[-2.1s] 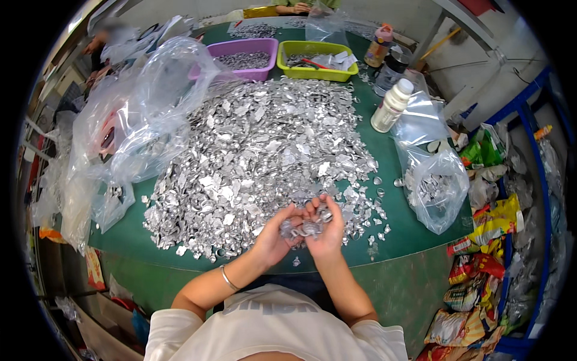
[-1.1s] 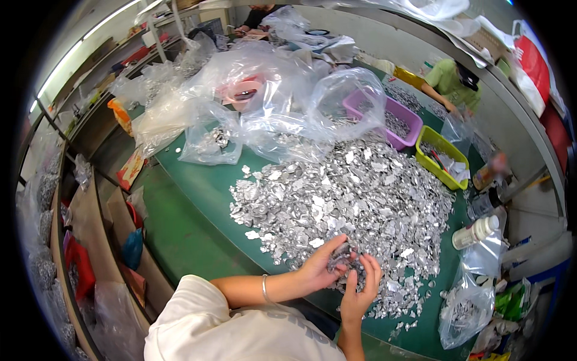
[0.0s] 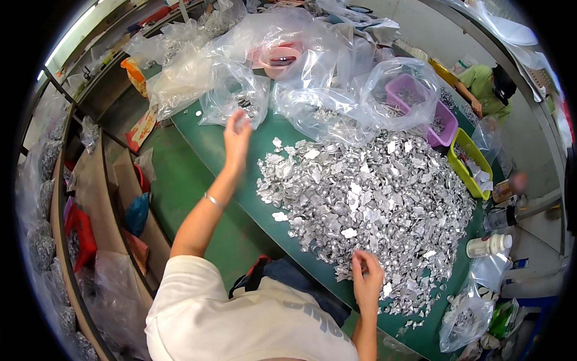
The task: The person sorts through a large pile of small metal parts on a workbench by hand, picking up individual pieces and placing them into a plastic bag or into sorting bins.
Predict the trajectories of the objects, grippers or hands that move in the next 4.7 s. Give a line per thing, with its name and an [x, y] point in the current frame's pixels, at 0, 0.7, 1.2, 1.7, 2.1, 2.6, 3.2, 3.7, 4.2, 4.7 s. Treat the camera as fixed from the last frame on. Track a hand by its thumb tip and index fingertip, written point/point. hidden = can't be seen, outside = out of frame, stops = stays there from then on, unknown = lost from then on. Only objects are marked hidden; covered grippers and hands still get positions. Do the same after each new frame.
handful of shiny oval metal parts: hidden hidden [362, 215] [360, 226] [361, 229] [362, 229] [358, 240] [358, 244] [353, 247] [349, 249]
left hand: [252, 126]/[241, 110] [292, 180]/[295, 159] [291, 172]/[293, 158] [336, 167]/[339, 154] [350, 190]/[352, 187] [320, 146]/[320, 143] [292, 173]/[289, 164] [289, 157]/[291, 160] [300, 153]/[301, 158] [310, 157]/[312, 158]
right hand: [355, 260]/[356, 253] [336, 214]/[344, 203] [373, 209]/[371, 200] [376, 210]/[363, 208] [374, 215]/[366, 215] [373, 217]/[371, 213] [364, 226]/[361, 219] [364, 230]/[361, 223] [360, 234]/[357, 225] [356, 235]/[353, 227]

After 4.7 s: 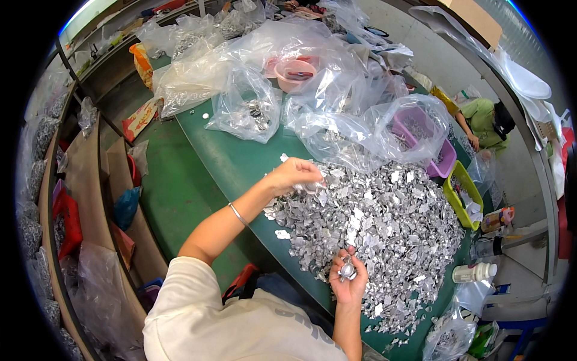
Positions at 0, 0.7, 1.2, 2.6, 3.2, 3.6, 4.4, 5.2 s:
handful of shiny oval metal parts: [346, 270] [342, 271] [342, 270] [348, 251] [252, 123] hidden hidden hidden
left hand: [319, 179]/[319, 179] [318, 190]/[313, 181] [323, 186]/[321, 180] [344, 237]/[354, 236] [234, 116]/[246, 114] [252, 92]/[237, 93] [302, 242]/[311, 221] [310, 209]/[314, 198]
right hand: [355, 258]/[351, 249] [349, 260]/[346, 252] [348, 259]/[346, 251] [330, 250]/[355, 230] [332, 258]/[333, 251] [331, 260]/[330, 252] [317, 228]/[319, 221] [323, 224]/[325, 217]

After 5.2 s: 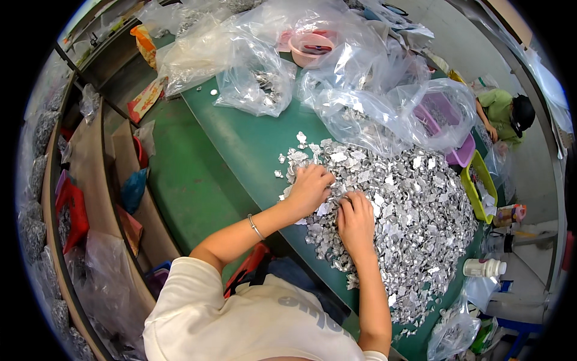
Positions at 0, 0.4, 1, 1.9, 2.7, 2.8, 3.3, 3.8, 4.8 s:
handful of flat metal pieces: hidden hidden hidden [378, 229] [382, 246] [383, 249] [385, 260] [396, 284] [411, 323]
left hand: [327, 192]/[332, 181] [325, 218]/[335, 213] [304, 213]/[312, 195] [306, 197]/[312, 192] [308, 214]/[319, 203] [308, 213]/[319, 203] [312, 196]/[320, 187] [328, 224]/[335, 221] [387, 297]/[405, 290]
right hand: [341, 210]/[344, 203] [358, 238]/[359, 230] [347, 229]/[355, 216] [383, 229]/[379, 225] [366, 230]/[373, 226] [372, 227]/[377, 225] [390, 249]/[389, 241] [369, 248]/[371, 248] [409, 314]/[412, 309]

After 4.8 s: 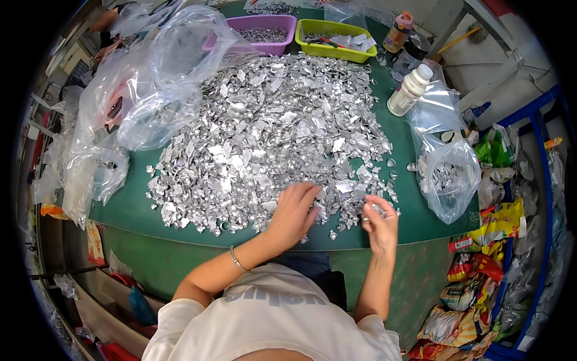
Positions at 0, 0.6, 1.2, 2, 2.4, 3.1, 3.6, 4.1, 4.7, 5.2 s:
handful of flat metal pieces: [377, 210] [375, 203] [374, 197] [352, 212] [440, 197] hidden hidden hidden hidden hidden
left hand: [316, 211]/[322, 190] [317, 189]/[316, 181] [314, 188]/[328, 186] [336, 226]/[353, 204] [324, 224]/[336, 201] [347, 239]/[358, 225] [350, 214]/[357, 205] [353, 207]/[359, 200] [352, 208]/[360, 197] [367, 212]/[375, 198]
right hand: [363, 205]/[364, 197] [358, 204]/[357, 193] [379, 186]/[371, 182] [365, 196]/[359, 193] [450, 191]/[445, 185] [388, 227]/[390, 214] [385, 218]/[390, 206] [380, 220]/[384, 209] [387, 205]/[388, 199] [392, 204]/[392, 198]

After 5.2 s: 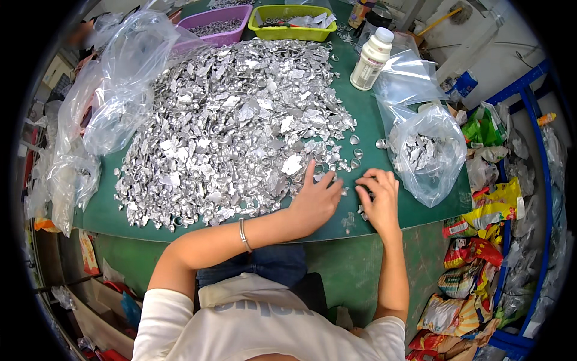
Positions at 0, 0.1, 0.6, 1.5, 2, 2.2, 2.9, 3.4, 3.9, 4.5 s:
bunch of small silver metal parts: hidden hidden [358, 207] [365, 201] [361, 202] [354, 201] [328, 248] [306, 266] [168, 209] [127, 128]
left hand: [331, 198]/[339, 181] [333, 196]/[342, 178] [327, 213]/[344, 193] [338, 224]/[352, 209] [340, 207]/[349, 187] [345, 253]/[351, 249] [326, 228]/[350, 235] [312, 254]/[319, 261] [163, 196]/[172, 194] [119, 126]/[122, 118]
right hand: [360, 188]/[359, 180] [360, 180]/[358, 171] [354, 180]/[351, 169] [390, 193]/[380, 176] [381, 201]/[378, 184] [360, 205]/[361, 186] [323, 254]/[322, 245] [338, 246]/[335, 242] [329, 214]/[327, 208] [326, 210]/[323, 203]

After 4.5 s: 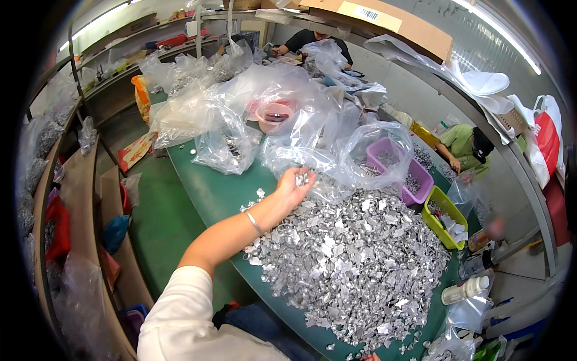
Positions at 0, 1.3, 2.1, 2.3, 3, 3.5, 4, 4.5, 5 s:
bunch of small silver metal parts: hidden [350, 354] [353, 360] [352, 359] [351, 358] [332, 360] [309, 354] hidden hidden
left hand: [300, 168]/[306, 165] [336, 357]/[353, 349] outside/[355, 356] [342, 351]/[360, 349] outside [329, 350]/outside [323, 349]/[317, 356] [300, 145]/[306, 145] [346, 339]/[361, 335]
right hand: [370, 360]/[373, 356] [350, 360]/[359, 354] [363, 357]/[373, 350] [372, 353]/[379, 351] [360, 359]/[368, 351] outside/[329, 359] outside/[351, 360] [365, 352]/[368, 347] [368, 352]/[374, 350]

